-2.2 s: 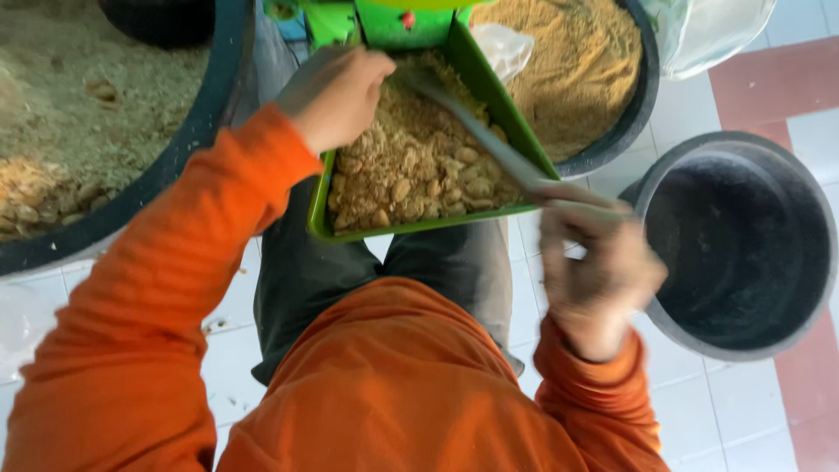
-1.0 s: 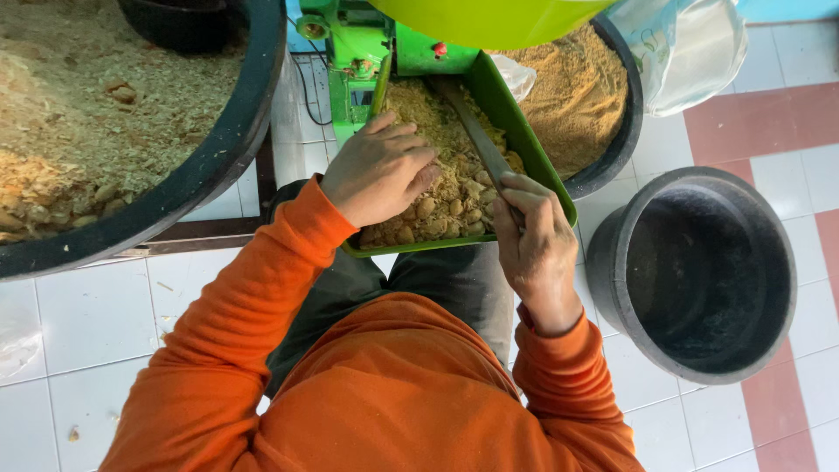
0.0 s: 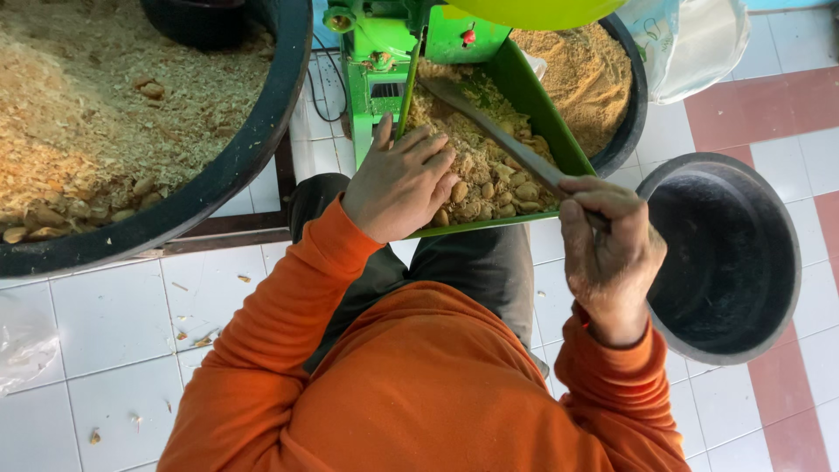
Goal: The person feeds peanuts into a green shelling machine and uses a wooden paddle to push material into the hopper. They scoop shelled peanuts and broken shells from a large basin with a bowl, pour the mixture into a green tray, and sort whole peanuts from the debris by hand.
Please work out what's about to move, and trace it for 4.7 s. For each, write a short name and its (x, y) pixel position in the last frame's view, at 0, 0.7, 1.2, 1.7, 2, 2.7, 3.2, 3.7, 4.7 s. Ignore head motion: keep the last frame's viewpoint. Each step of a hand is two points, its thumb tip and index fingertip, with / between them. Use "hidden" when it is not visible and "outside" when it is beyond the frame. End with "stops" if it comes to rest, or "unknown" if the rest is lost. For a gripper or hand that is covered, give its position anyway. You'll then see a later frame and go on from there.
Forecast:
wooden paddle: (510, 144) (506, 123) (606, 154) (525, 130) (513, 121) (489, 130) (546, 142) (518, 121) (625, 172)
right hand: (574, 203)/(594, 202) (541, 174)/(555, 171) (690, 198)/(707, 200) (559, 179)/(571, 174) (530, 158)/(536, 146) (508, 176)/(512, 161) (603, 201)/(604, 188) (538, 159)/(539, 143) (698, 220)/(687, 207)

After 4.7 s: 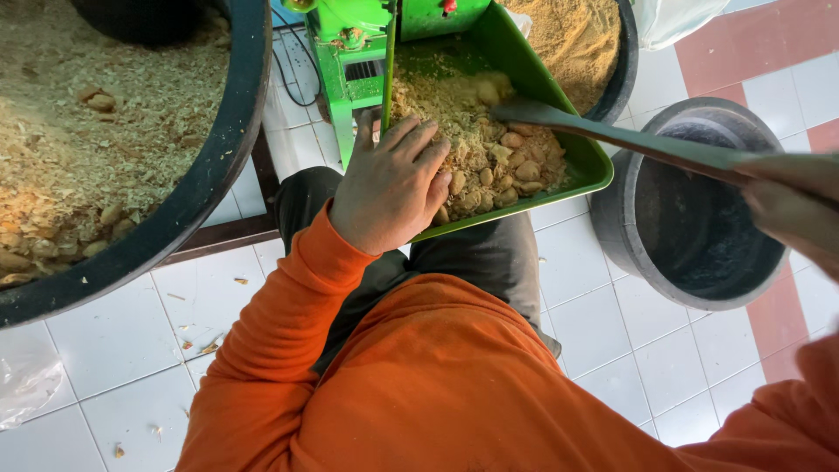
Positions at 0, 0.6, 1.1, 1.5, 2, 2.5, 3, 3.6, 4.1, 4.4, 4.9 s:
wooden paddle: (632, 139) (545, 108) (535, 107) (516, 100) (498, 116) (619, 126) (675, 173) (617, 110) (570, 109) (581, 123) (534, 93)
left hand: (444, 177)/(442, 146) (441, 177)/(438, 146) (438, 178)/(435, 146) (439, 177)/(435, 148) (443, 177)/(439, 147) (478, 189)/(499, 159) (468, 157)/(468, 120) (409, 94)/(412, 83) (398, 95)/(389, 111) (389, 90)/(382, 109) (386, 88)/(378, 100)
right hand: (716, 186)/(701, 171) (592, 157)/(595, 140) (565, 154)/(572, 136) (540, 142)/(537, 125) (528, 174)/(530, 158) (720, 165)/(726, 158) (734, 216)/(774, 208) (660, 165)/(710, 170) (629, 164)/(666, 167) (623, 162)/(659, 169) (552, 131)/(578, 136)

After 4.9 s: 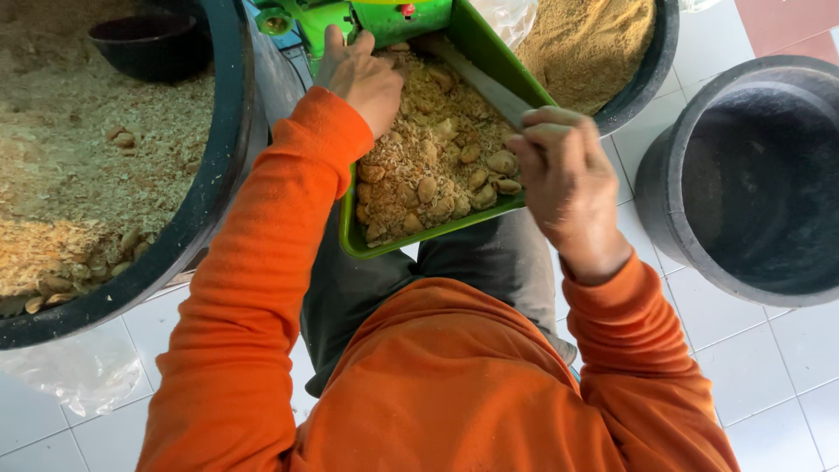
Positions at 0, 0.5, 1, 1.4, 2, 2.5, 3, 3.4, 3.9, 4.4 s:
wooden paddle: (492, 92) (471, 104) (537, 117) (528, 116) (601, 127) (515, 137) (478, 131) (460, 103) (649, 164) (490, 99)
left hand: (375, 96)/(369, 108) (372, 132)/(392, 116) (398, 132)/(400, 110) (411, 126)/(414, 102) (409, 132)/(399, 130) (409, 139)/(406, 121) (408, 138)/(396, 132) (407, 138)/(395, 127) (411, 136)/(413, 122) (411, 138)/(413, 122)
right hand: (518, 130)/(543, 133) (510, 160)/(533, 158) (613, 177)/(627, 184) (592, 168)/(621, 172) (735, 181)/(738, 192) (615, 172)/(635, 177) (525, 179)/(542, 182) (498, 151)/(513, 147) (729, 206)/(763, 206) (530, 150)/(549, 151)

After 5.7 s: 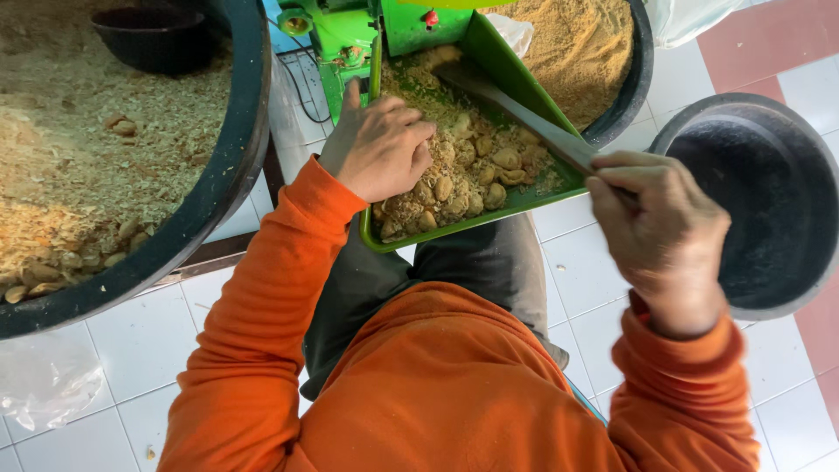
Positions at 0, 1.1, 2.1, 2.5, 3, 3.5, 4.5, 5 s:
wooden paddle: (535, 123) (590, 155) (525, 124) (523, 119) (538, 147) (476, 116) (591, 153) (541, 127)
right hand: (596, 176)/(616, 181) (695, 207)/(717, 195) (583, 165)/(606, 179) (557, 161)/(580, 167) (614, 182)/(642, 188) (522, 167)/(541, 169) (655, 200)/(688, 198) (589, 166)/(614, 173)

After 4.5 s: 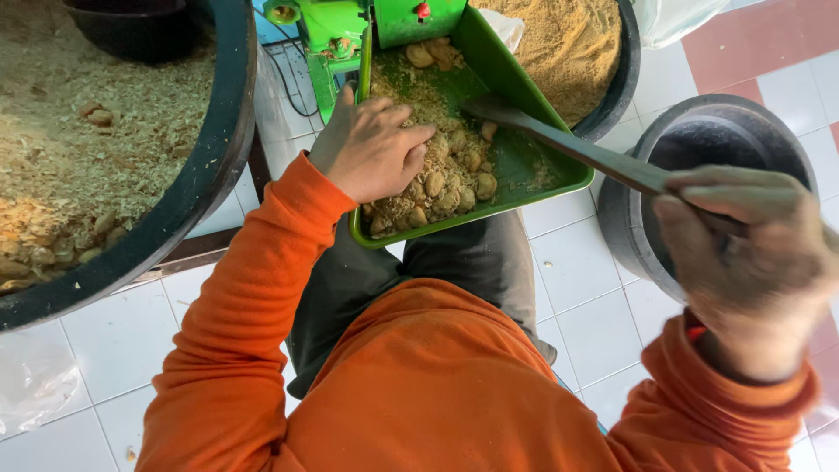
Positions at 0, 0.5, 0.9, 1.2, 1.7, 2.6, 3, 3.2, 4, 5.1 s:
wooden paddle: (583, 151) (534, 123) (531, 108) (521, 117) (475, 113) (510, 103) (646, 178) (650, 194) (539, 106) (560, 123)
left hand: (415, 148)/(424, 131) (414, 149)/(423, 130) (416, 148)/(424, 130) (417, 148)/(426, 132) (416, 149)/(424, 133) (424, 147)/(428, 130) (435, 181)/(445, 151) (422, 154)/(408, 113) (402, 137)/(386, 91) (413, 110)/(393, 109)
right hand: (646, 198)/(679, 197) (581, 163)/(606, 170) (587, 161)/(609, 161) (582, 166)/(605, 173) (514, 170)/(528, 166) (554, 145)/(565, 141) (816, 263)/(801, 255) (785, 280)/(785, 264) (603, 141)/(646, 134) (637, 160)/(678, 167)

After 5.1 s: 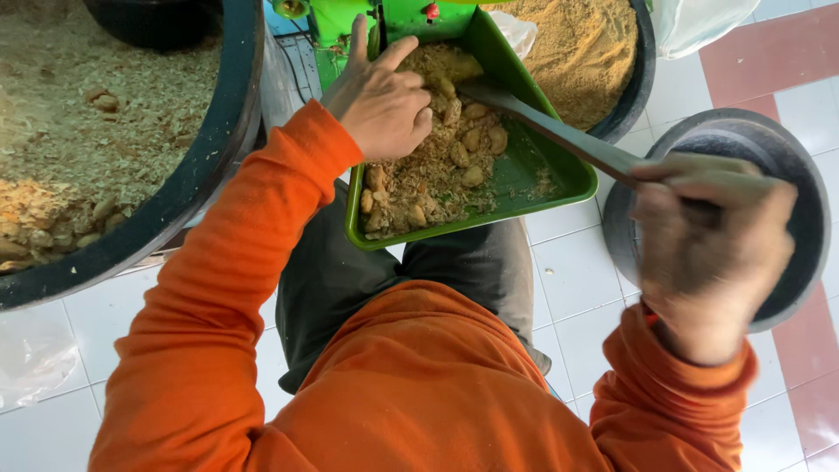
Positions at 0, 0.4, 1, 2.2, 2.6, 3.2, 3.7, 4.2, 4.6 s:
wooden paddle: (566, 135) (510, 114) (588, 151) (496, 142) (464, 134) (643, 205) (543, 134) (521, 118) (599, 161)
left hand: (420, 111)/(401, 109) (416, 111)/(401, 95) (422, 112)/(439, 101) (412, 127)/(379, 143) (418, 128)/(389, 135) (431, 119)/(423, 109) (423, 118)/(411, 121) (418, 120)/(421, 110) (429, 116)/(435, 98)
right hand: (643, 178)/(685, 187) (555, 168)/(577, 169) (691, 211)/(715, 219) (536, 187)/(563, 191) (501, 188)/(519, 187) (721, 254)/(747, 257) (596, 182)/(619, 187) (545, 168)/(564, 164) (666, 225)/(697, 233)

